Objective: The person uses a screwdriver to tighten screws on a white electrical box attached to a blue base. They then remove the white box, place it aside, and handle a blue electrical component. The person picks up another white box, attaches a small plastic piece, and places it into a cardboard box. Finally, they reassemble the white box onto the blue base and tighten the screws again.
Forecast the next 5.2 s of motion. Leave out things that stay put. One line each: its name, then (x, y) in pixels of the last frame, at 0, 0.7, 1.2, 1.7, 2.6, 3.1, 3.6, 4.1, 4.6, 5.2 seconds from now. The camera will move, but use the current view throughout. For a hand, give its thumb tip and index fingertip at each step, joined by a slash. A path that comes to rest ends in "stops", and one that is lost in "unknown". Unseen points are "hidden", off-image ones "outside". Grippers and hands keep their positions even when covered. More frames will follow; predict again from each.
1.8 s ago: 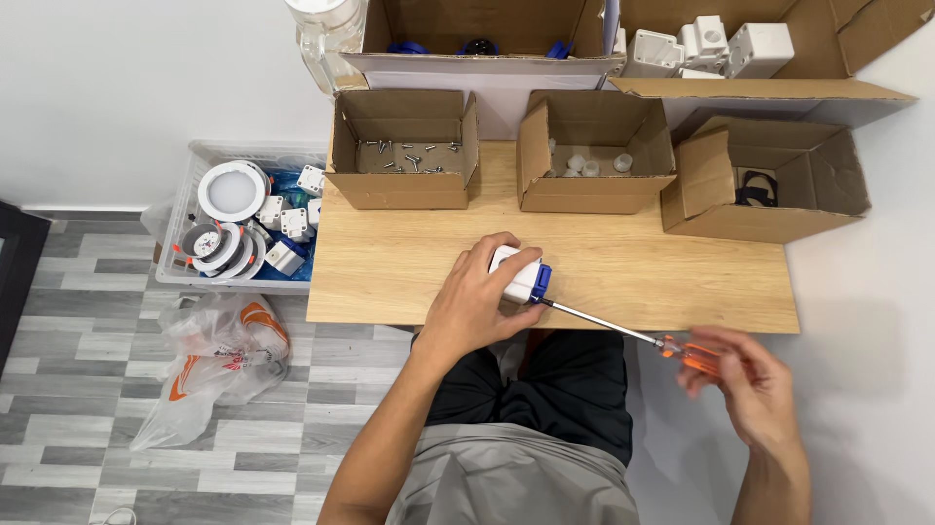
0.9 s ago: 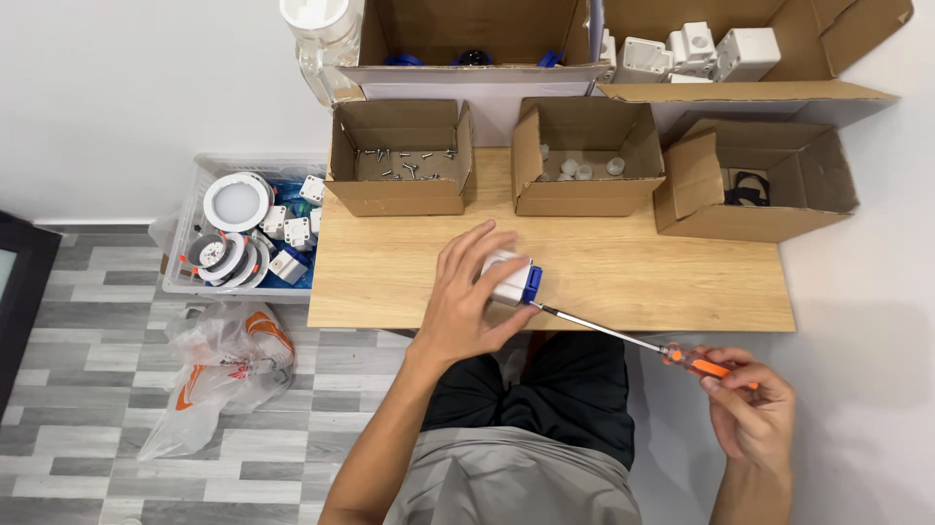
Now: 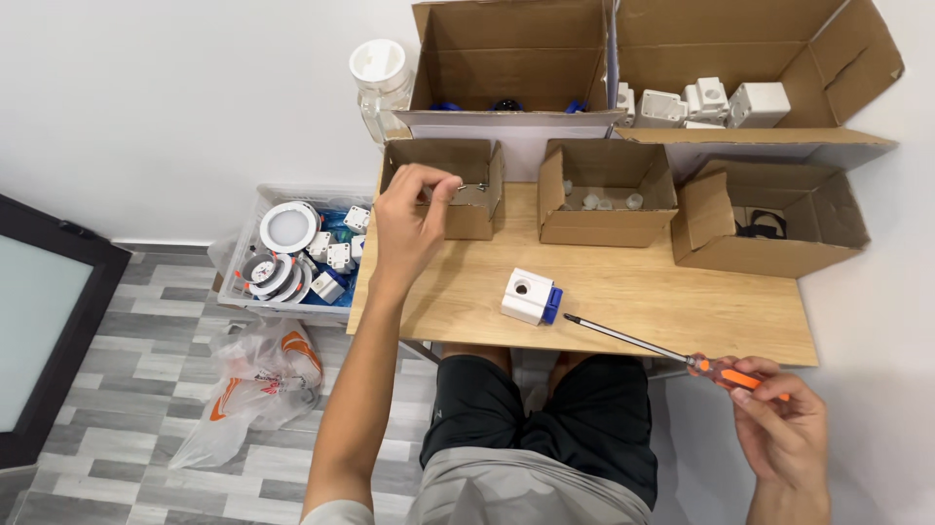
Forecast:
orange-handled screwdriver: (678, 357) (686, 329) (682, 332) (675, 341) (666, 342) stops
left hand: (452, 177)/(452, 193) (537, 328)/(542, 282) (559, 332)/(557, 289) (555, 333)/(555, 304) stops
right hand: (739, 400)/(757, 399) (765, 340)/(759, 335) (764, 342)/(759, 340) (753, 350)/(749, 346) (724, 348)/(719, 347) (710, 363)/(715, 326) (716, 360)/(723, 345) (721, 334)/(697, 347) (715, 362)/(727, 330) (711, 366)/(719, 349)

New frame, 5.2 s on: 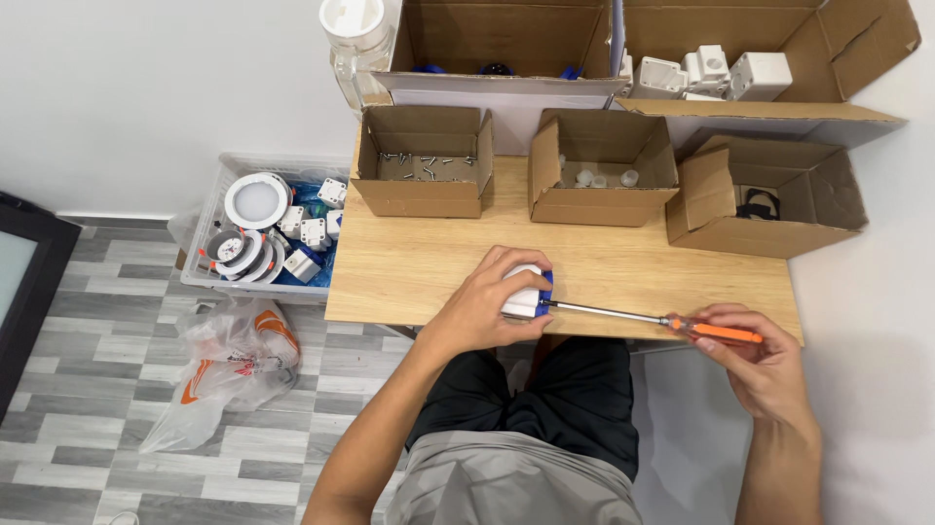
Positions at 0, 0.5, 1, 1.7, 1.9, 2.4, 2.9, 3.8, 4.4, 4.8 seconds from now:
orange-handled screwdriver: (657, 321) (659, 325) (658, 324) (656, 331) (659, 331) (658, 328) (660, 325) (657, 313) (549, 326) (533, 345)
small metal screw: hidden hidden (545, 304) (544, 304) (544, 304) (546, 304) (545, 302) (562, 258) (471, 242) hidden
left hand: (551, 317)/(547, 293) (551, 316)/(547, 294) (551, 316)/(548, 292) (551, 317)/(547, 292) (552, 317)/(548, 293) (551, 317)/(548, 291) (551, 317)/(550, 290) (534, 295)/(530, 258) (462, 242)/(499, 226) (467, 243)/(489, 247)
right hand: (703, 348)/(713, 330) (714, 330)/(706, 323) (710, 326)/(700, 315) (719, 332)/(693, 328) (720, 340)/(709, 325) (727, 341)/(708, 309) (712, 357)/(734, 321) (714, 351)/(717, 338) (589, 380)/(600, 373) (558, 393)/(549, 367)

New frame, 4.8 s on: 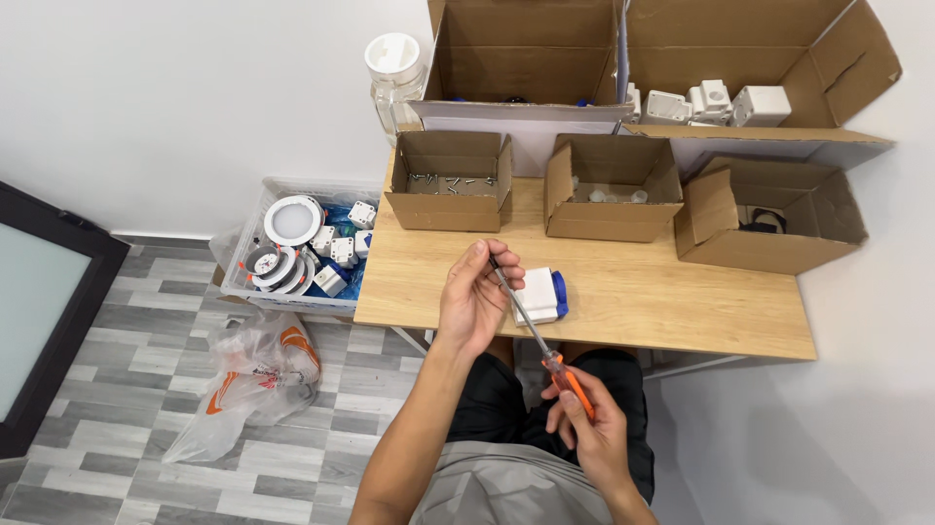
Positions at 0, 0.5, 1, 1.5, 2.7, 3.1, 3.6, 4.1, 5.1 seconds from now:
orange-handled screwdriver: (544, 347) (577, 346) (603, 347) (653, 336) (674, 338) (671, 333) (664, 327) (664, 321) (665, 318)
white electrical box with blue base: (539, 296) (539, 296) (539, 296) (539, 296) (541, 265) stops
left hand: (483, 245)/(502, 249) (432, 184)/(436, 187) (455, 153)/(449, 153) (455, 164)/(461, 153) (561, 284)/(558, 264) (558, 283)/(561, 265) (553, 285)/(557, 268) stops
right hand: (567, 392)/(559, 369) (607, 398)/(587, 380) (634, 400)/(616, 381) (690, 387)/(671, 368) (741, 362)/(736, 350) (736, 353)/(731, 345) (728, 335)/(720, 334) (717, 337)/(712, 323) (708, 345)/(714, 334)

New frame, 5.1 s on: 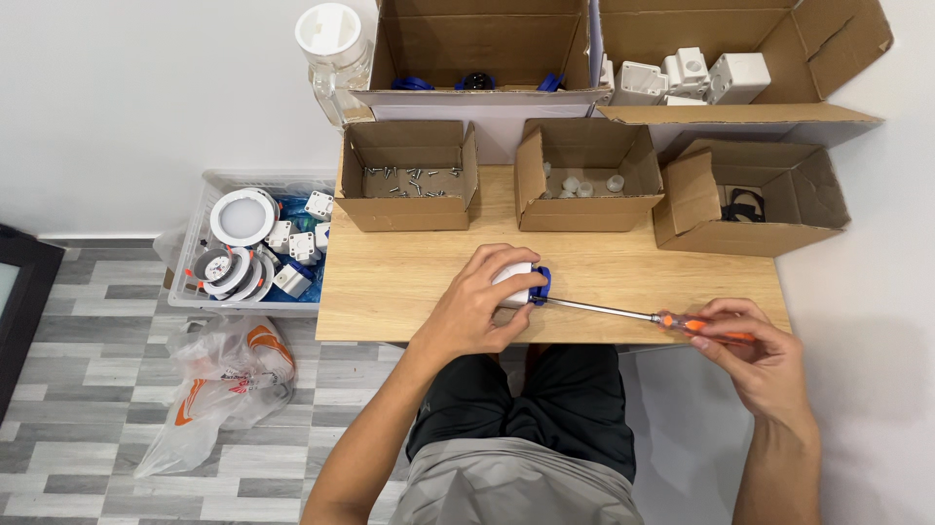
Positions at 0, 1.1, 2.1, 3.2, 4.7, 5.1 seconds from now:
right hand: (696, 345)/(702, 334) (707, 320)/(682, 328) (700, 344)/(702, 326) (700, 353)/(714, 316) (704, 334)/(687, 318) (700, 344)/(698, 326)

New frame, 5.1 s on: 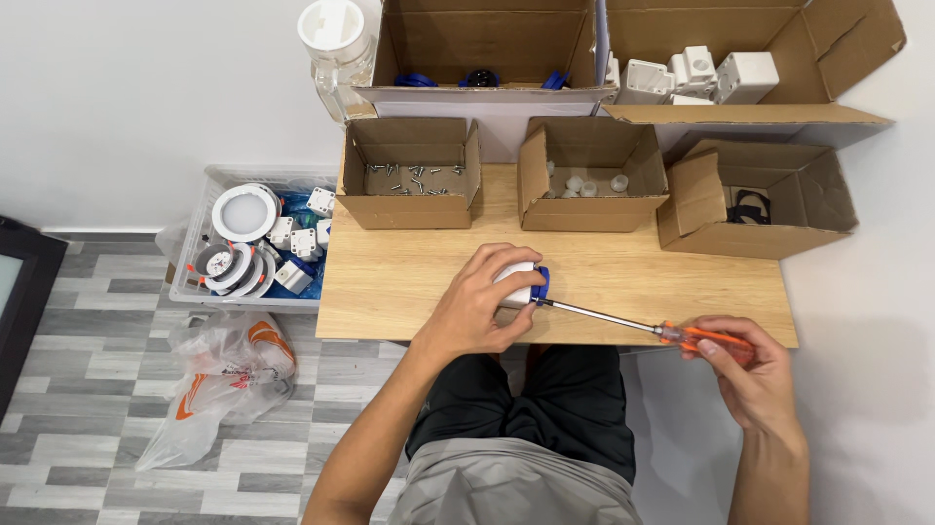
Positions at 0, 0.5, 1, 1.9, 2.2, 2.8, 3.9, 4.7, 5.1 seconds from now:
orange-handled screwdriver: (650, 330) (651, 332) (650, 332) (662, 341) (689, 300) (660, 275) (667, 280) (654, 301) (650, 301)
small metal screw: (538, 300) (537, 301) (536, 301) (534, 304) (538, 308) (468, 229) hidden hidden hidden
left hand: (532, 301)/(542, 284) (533, 301)/(543, 284) (531, 303)/(538, 288) (532, 301)/(533, 299) (532, 302)/(535, 304) (465, 233)/(467, 229) (522, 302)/(530, 254) (541, 305)/(540, 279) (540, 303)/(541, 280)
right hand: (703, 347)/(701, 328) (708, 335)/(688, 336) (691, 360)/(697, 329) (703, 371)/(718, 351) (742, 321)/(756, 309) (700, 289)/(715, 278) (719, 289)/(733, 275) (706, 305)/(720, 297) (700, 303)/(708, 297)

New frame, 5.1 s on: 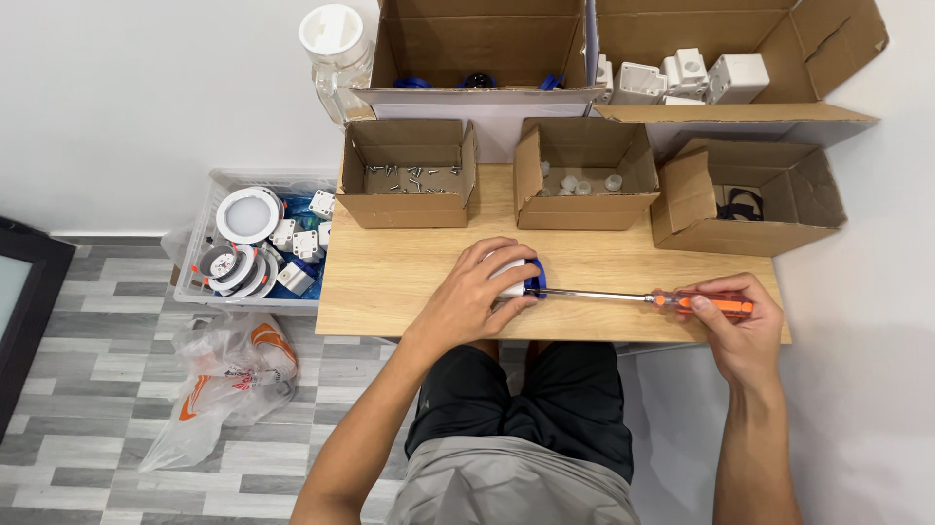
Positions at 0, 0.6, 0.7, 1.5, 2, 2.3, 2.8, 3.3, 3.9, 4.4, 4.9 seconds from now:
right hand: (694, 299)/(702, 293) (691, 312)/(688, 296) (685, 322)/(690, 301) (685, 320)/(693, 298) (694, 295)/(679, 299) (694, 312)/(700, 295) (697, 282)/(686, 296) (689, 312)/(710, 282) (700, 311)/(704, 294) (695, 309)/(688, 310) (691, 324)/(702, 295)

